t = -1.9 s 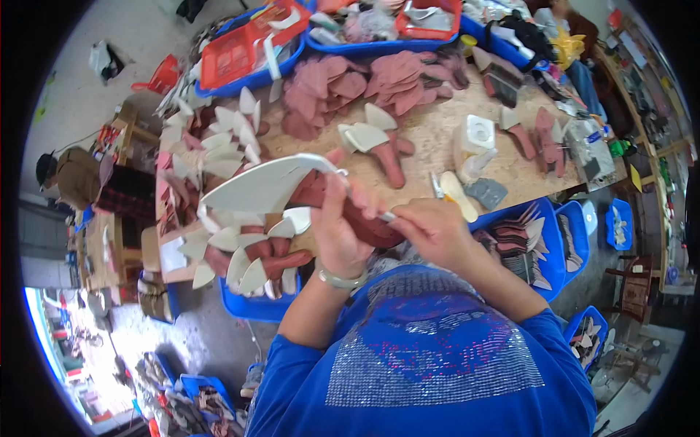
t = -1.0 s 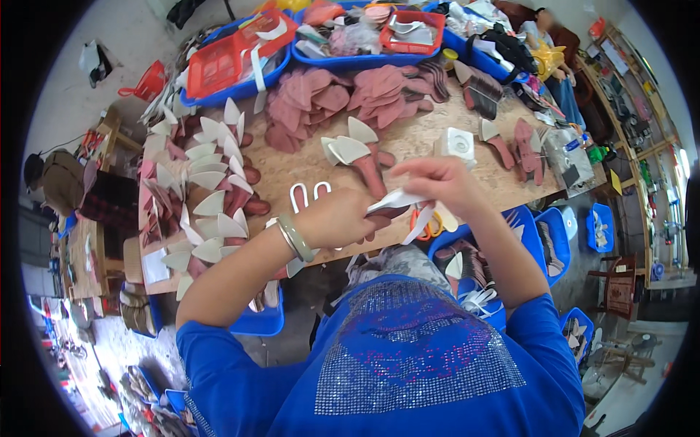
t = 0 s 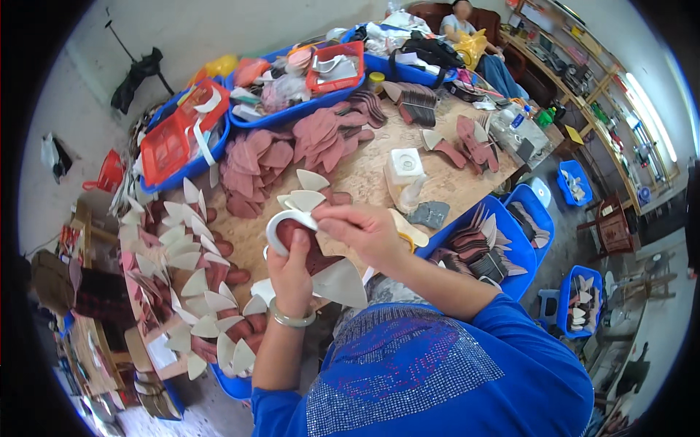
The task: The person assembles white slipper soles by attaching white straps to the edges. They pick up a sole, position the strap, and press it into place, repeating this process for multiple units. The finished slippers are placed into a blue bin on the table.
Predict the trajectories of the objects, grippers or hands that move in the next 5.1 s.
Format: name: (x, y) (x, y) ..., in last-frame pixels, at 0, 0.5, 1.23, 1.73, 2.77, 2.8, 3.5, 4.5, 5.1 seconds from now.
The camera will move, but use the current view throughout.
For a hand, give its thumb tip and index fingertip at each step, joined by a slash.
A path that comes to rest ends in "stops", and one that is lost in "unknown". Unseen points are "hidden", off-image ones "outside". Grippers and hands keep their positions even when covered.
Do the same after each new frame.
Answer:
red sole with white pointed toe and white edging: (315, 257) (307, 271) (318, 271) (357, 295) (367, 314) (371, 314) (339, 327) (441, 270) (487, 288)
white edging strap: (311, 222) (301, 255) (332, 257) (367, 290) (373, 310) (378, 310) (396, 313) (434, 259) (469, 279)
left hand: (298, 232)/(303, 221) (286, 250)/(301, 240) (310, 239)/(314, 237) (368, 301)/(364, 285) (365, 325)/(369, 309) (369, 325)/(373, 308) (346, 336)/(346, 318) (456, 265)/(440, 245) (502, 287)/(498, 267)
right hand: (325, 226)/(316, 217) (314, 266)/(307, 254) (348, 260)/(341, 251) (362, 295)/(361, 294) (390, 312)/(369, 290) (380, 321)/(360, 302) (425, 270)/(428, 266) (451, 270)/(444, 253) (483, 281)/(488, 267)

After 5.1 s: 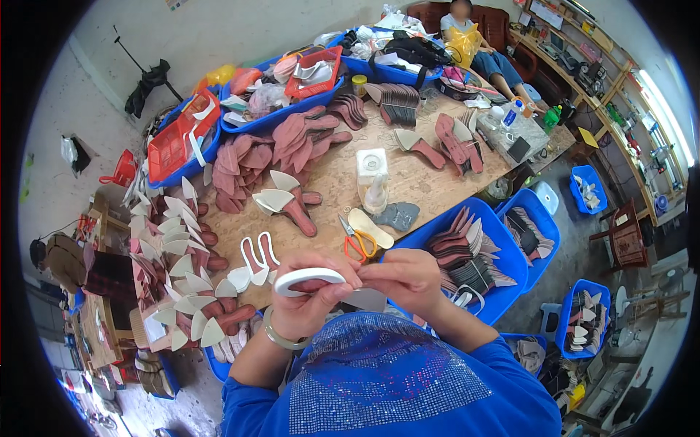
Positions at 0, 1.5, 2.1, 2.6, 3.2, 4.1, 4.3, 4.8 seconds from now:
red sole with white pointed toe and white edging: (319, 285) (364, 330) (369, 339) (362, 343) (353, 349) (347, 342) (343, 335) (340, 332)
white edging strap: (339, 277) (379, 334) (385, 342) (377, 345) (368, 351) (361, 344) (357, 337) (354, 333)
left hand: (350, 290)/(336, 265) (355, 336)/(366, 326) (352, 344)/(370, 338) (352, 353)/(364, 341) (348, 361)/(357, 350) (336, 351)/(345, 340) (331, 345)/(339, 333) (329, 342)/(336, 329)
right hand: (367, 284)/(360, 268) (357, 311)/(359, 308) (362, 322)/(358, 317) (356, 335)/(349, 329) (342, 338)/(340, 328) (336, 338)/(331, 331) (336, 325)/(334, 320) (332, 321)/(329, 316)

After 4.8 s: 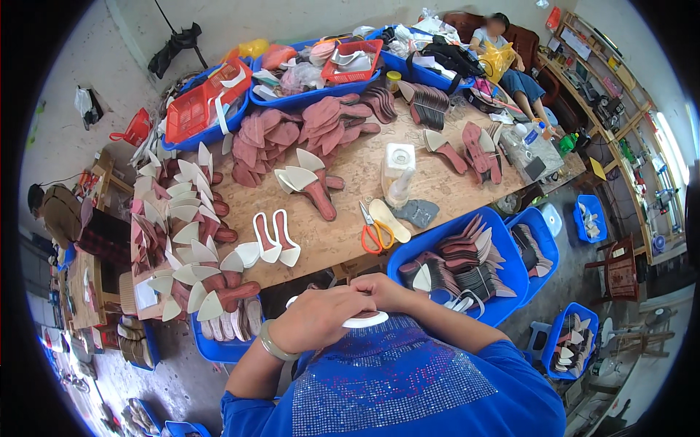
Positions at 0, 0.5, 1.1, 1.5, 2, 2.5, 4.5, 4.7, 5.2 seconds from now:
red sole with white pointed toe and white edging: (365, 316) (362, 313) (288, 263) (295, 241) (307, 241) (321, 233) (297, 237) (296, 233) (308, 235)
white edging strap: (380, 318) (376, 316) (345, 255) (309, 231) (313, 238) (323, 232) (310, 236) (312, 237) (319, 244)
left hand: (360, 324)/(371, 310) (351, 318)/(365, 305) (293, 232)/(293, 227) (294, 210)/(295, 208) (296, 213)/(300, 212) (315, 209)/(316, 206) (305, 225)/(307, 221) (306, 222)/(306, 215) (316, 223)/(313, 221)
right hand: (353, 306)/(349, 300) (347, 302)/(345, 298) (383, 260)/(371, 259) (311, 229)/(304, 224) (326, 247)/(322, 237) (336, 244)/(333, 233) (322, 249)/(320, 238) (321, 247)/(322, 239) (327, 250)/(325, 245)

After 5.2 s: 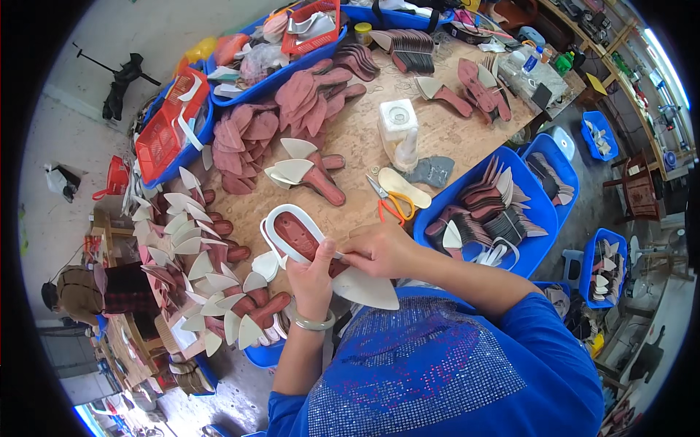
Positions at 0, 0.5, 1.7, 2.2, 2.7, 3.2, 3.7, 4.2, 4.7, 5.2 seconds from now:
red sole with white pointed toe and white edging: (323, 253) (307, 237) (310, 240) (294, 256) (273, 280) (274, 277) (273, 271) (293, 260) (283, 262) (292, 252)
white edging strap: (337, 256) (334, 233) (346, 229) (343, 230) (326, 243) (329, 235) (325, 240) (329, 242) (323, 249) (320, 237)
left hand: (327, 238)/(323, 235) (315, 231)/(326, 227) (319, 233)/(307, 219) (299, 247)/(311, 237) (277, 271)/(289, 259) (270, 264)/(282, 252) (276, 262)/(284, 247) (297, 252)/(299, 244) (292, 255)/(289, 246) (324, 261)/(317, 233)
right hand: (348, 261)/(345, 255) (339, 229)/(336, 224) (348, 213)/(345, 217) (340, 224)/(340, 226) (324, 243)/(326, 246) (317, 233)/(317, 237) (325, 245)/(328, 247) (325, 253)/(338, 253) (319, 257)/(318, 255) (316, 236)/(313, 239)

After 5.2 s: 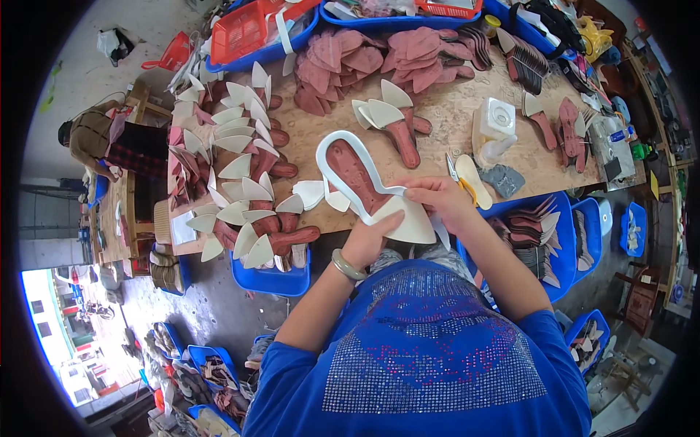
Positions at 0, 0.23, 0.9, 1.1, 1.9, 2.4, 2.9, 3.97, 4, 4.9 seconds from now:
red sole with white pointed toe and white edging: (370, 193) (369, 187) (351, 208) (366, 207) (396, 219) (407, 232) (393, 219) (370, 199) (371, 200) (331, 161)
white edging strap: (402, 192) (416, 197) (409, 191) (412, 171) (423, 161) (421, 166) (423, 164) (420, 163) (420, 163) (418, 157)
orange-handled scissors: (456, 176) (456, 176) (456, 176) (456, 176) (453, 182) (435, 235) (426, 233) (445, 185) stops
left hand: (402, 217)/(401, 187) (394, 210)/(398, 180) (345, 228)/(352, 206) (368, 216)/(369, 195) (388, 215)/(385, 194) (393, 224)/(391, 203) (390, 220)/(387, 203) (385, 213)/(390, 204) (386, 214)/(391, 205) (335, 164)/(335, 170)
right hand: (406, 189)/(399, 191) (416, 185)/(409, 182) (441, 149)/(439, 150) (440, 133)/(439, 130) (452, 204)/(462, 187) (425, 252)/(426, 223) (417, 242)/(416, 226) (394, 205)/(391, 212) (395, 205)/(390, 212) (405, 208)/(403, 204)

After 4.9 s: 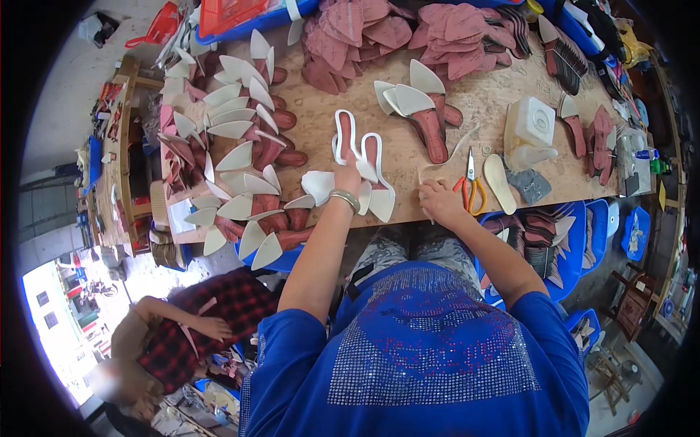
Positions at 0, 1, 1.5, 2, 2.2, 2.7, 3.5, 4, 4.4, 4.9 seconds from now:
white edging strap: (450, 156) (510, 216) (490, 200) (445, 163) (417, 145) (410, 134) (452, 190) (519, 201) (556, 232) (563, 278)
red sole with white pointed toe: (423, 117) (419, 117) (414, 124) (405, 131) (400, 129) (400, 128) (440, 138) (492, 178) (531, 237) (546, 285)
left hand: (352, 152)/(350, 157) (433, 128)/(415, 129) (424, 125)/(425, 120) (403, 124)/(409, 136) (398, 126)/(404, 139) (398, 133)/(403, 144) (438, 137)/(441, 135) (492, 179)/(495, 158) (521, 197)/(531, 197) (541, 250)/(550, 241)
right hand: (427, 207)/(425, 202) (496, 229)/(492, 204) (477, 208)/(469, 195) (448, 154)/(446, 150) (420, 135)/(419, 129) (406, 125)/(402, 128) (437, 150)/(431, 149) (524, 187)/(522, 178) (558, 221)/(556, 210) (570, 265)/(568, 259)

